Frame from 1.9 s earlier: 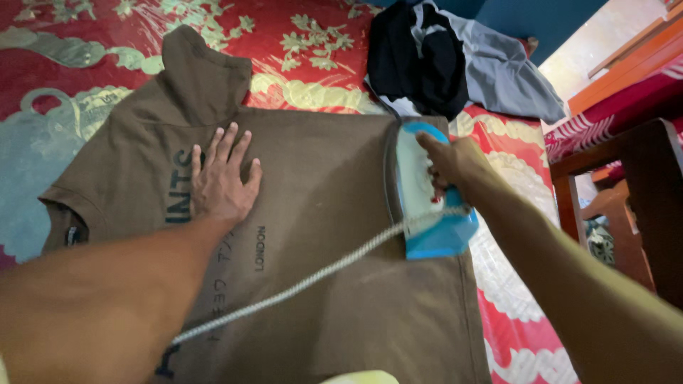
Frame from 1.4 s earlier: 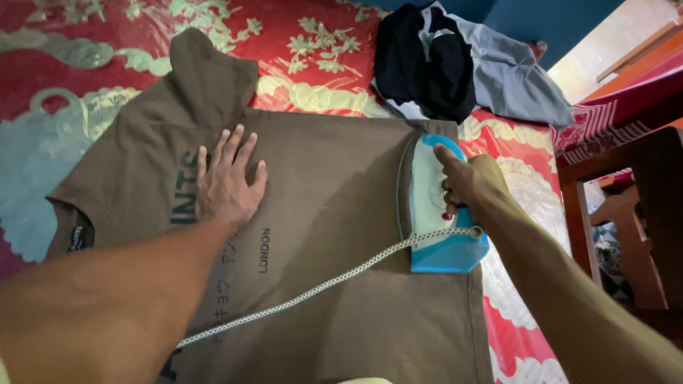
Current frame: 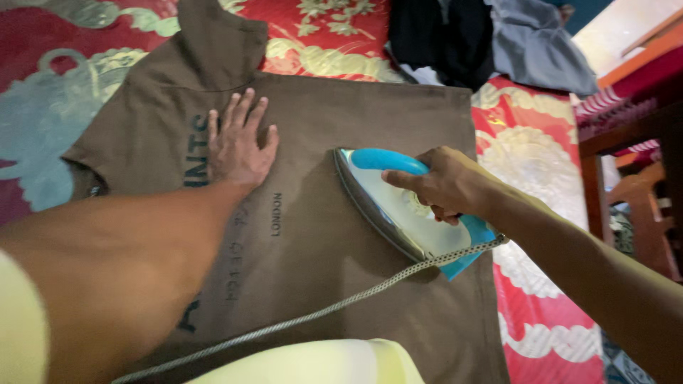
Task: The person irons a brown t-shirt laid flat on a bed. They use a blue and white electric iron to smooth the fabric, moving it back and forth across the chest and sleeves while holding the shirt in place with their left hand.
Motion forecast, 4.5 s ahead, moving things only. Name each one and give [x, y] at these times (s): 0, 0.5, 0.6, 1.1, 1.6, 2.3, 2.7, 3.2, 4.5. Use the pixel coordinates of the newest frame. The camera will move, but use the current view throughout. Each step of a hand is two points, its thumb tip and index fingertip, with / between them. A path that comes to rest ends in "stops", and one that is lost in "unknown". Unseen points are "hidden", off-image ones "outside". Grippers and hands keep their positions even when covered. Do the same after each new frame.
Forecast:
blue and white electric iron: [414, 208] [431, 148] [439, 145] [401, 161] [403, 133] [370, 148] [375, 127] [345, 133] [382, 145]
right hand: [394, 179]/[428, 201] [414, 105]/[434, 127] [420, 99]/[441, 122] [368, 137]/[410, 153] [374, 100]/[414, 118] [335, 119]/[378, 135] [340, 92]/[380, 109] [303, 104]/[349, 117] [354, 100]/[385, 122]

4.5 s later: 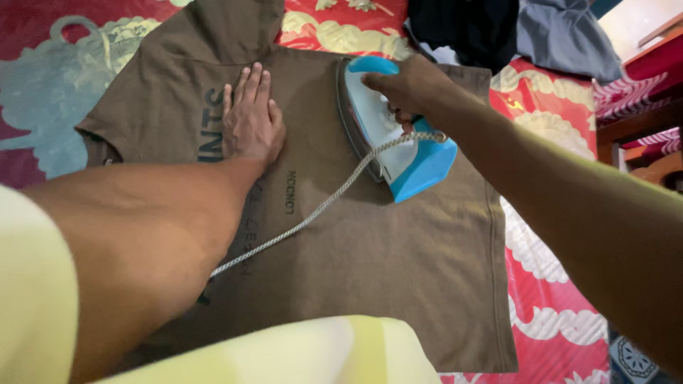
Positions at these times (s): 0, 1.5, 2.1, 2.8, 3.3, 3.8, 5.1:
blue and white electric iron: [393, 130] [479, 167] [504, 158] [499, 169] [486, 229] [519, 283] outside
left hand: [271, 104]/[264, 73] [272, 104]/[262, 71] [271, 103]/[262, 69] [272, 103]/[262, 70] [269, 101]/[260, 67] [269, 97]/[260, 61] outside
right hand: [366, 82]/[397, 106] [479, 108]/[491, 143] [498, 99]/[506, 124] [506, 120]/[497, 128] [488, 179]/[498, 221] [524, 232]/[536, 274] [516, 356]/outside

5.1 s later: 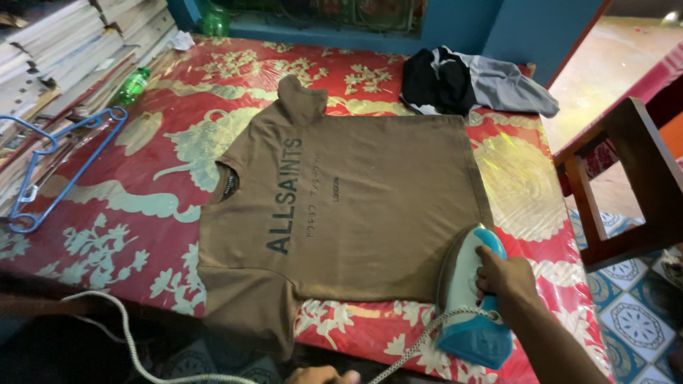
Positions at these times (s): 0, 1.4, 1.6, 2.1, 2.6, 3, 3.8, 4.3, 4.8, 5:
blue and white electric iron: [474, 297] [351, 213] [349, 218] [337, 208] [316, 223] [303, 236] [270, 239] [248, 225] [241, 238] [240, 240]
left hand: [347, 383]/[334, 383] [217, 232]/[214, 200] [216, 238]/[215, 202] [212, 247]/[215, 207] [210, 254]/[214, 208] [211, 249]/[210, 204] [195, 227]/[204, 206] [190, 224]/[201, 197] [195, 225]/[205, 202] [196, 224]/[204, 201]
right hand: [477, 245]/[483, 268] [344, 184]/[356, 199] [340, 198]/[355, 210] [328, 182]/[338, 195] [306, 207]/[319, 216] [291, 227]/[305, 230] [264, 236]/[279, 234] [239, 222]/[255, 220] [238, 235]/[250, 233] [237, 235]/[250, 234]

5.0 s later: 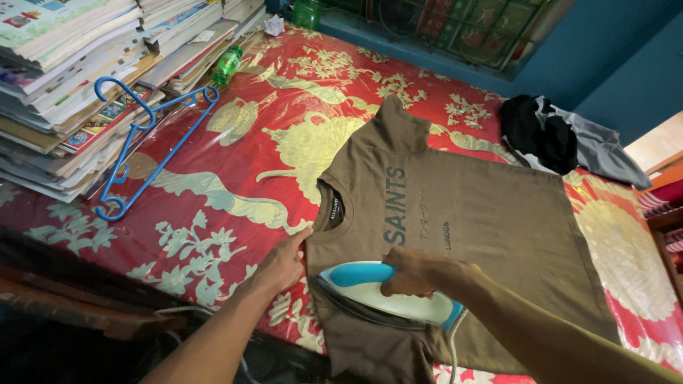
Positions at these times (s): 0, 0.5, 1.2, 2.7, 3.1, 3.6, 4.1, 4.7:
blue and white electric iron: [388, 298] [413, 304] [443, 310] [373, 186] [375, 175] [375, 180] [382, 183] [395, 181]
left hand: [299, 253]/[309, 227] [315, 265]/[314, 231] [325, 241]/[324, 220] [315, 191]/[317, 176] [316, 190]/[317, 175] [318, 190]/[319, 174] [319, 188]/[325, 170] [321, 184]/[323, 175]
right hand: [389, 293]/[397, 292] [401, 296]/[415, 297] [422, 287]/[438, 303] [360, 164]/[384, 181] [362, 150]/[383, 169] [363, 160]/[386, 176] [370, 162]/[393, 178] [386, 160]/[404, 177]

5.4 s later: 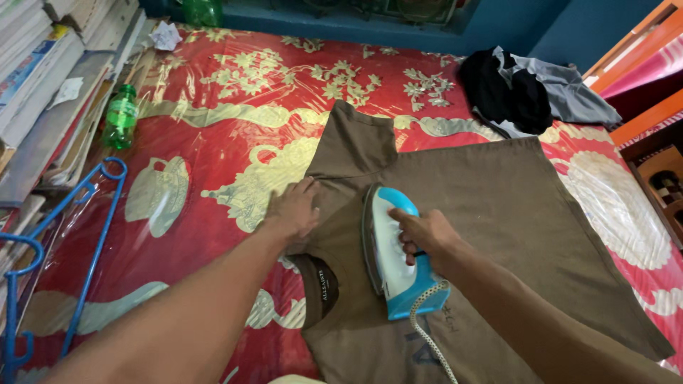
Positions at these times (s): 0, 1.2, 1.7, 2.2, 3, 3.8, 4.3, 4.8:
blue and white electric iron: [402, 254] [399, 198] [375, 156] [379, 129] [387, 119] [372, 149] [373, 127] [368, 112]
left hand: [316, 214]/[315, 184] [321, 222]/[318, 189] [319, 220]/[314, 192] stops
right hand: [390, 211]/[402, 236] [374, 192]/[402, 190] [362, 155]/[373, 140] [368, 129]/[381, 114] [376, 116]/[392, 106] [372, 153]/[376, 132] [369, 128]/[375, 113] [367, 125]/[372, 110]

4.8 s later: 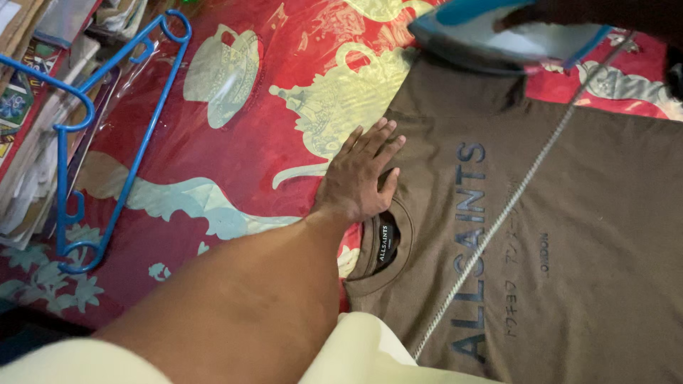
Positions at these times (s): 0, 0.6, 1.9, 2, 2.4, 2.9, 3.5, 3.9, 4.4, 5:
blue and white electric iron: [507, 34] [499, 56] [488, 79] [492, 69] [503, 30] [518, 58] [512, 23] [501, 45] [498, 25] [485, 78]
right hand: [499, 54]/[513, 32] [504, 68]/[512, 41] [485, 84]/[494, 59] [494, 74]/[502, 52] [493, 46]/[504, 27] [509, 65]/[520, 41] [496, 29]/[507, 9] [502, 51]/[510, 27] [498, 29]/[507, 8] [495, 78]/[496, 44]

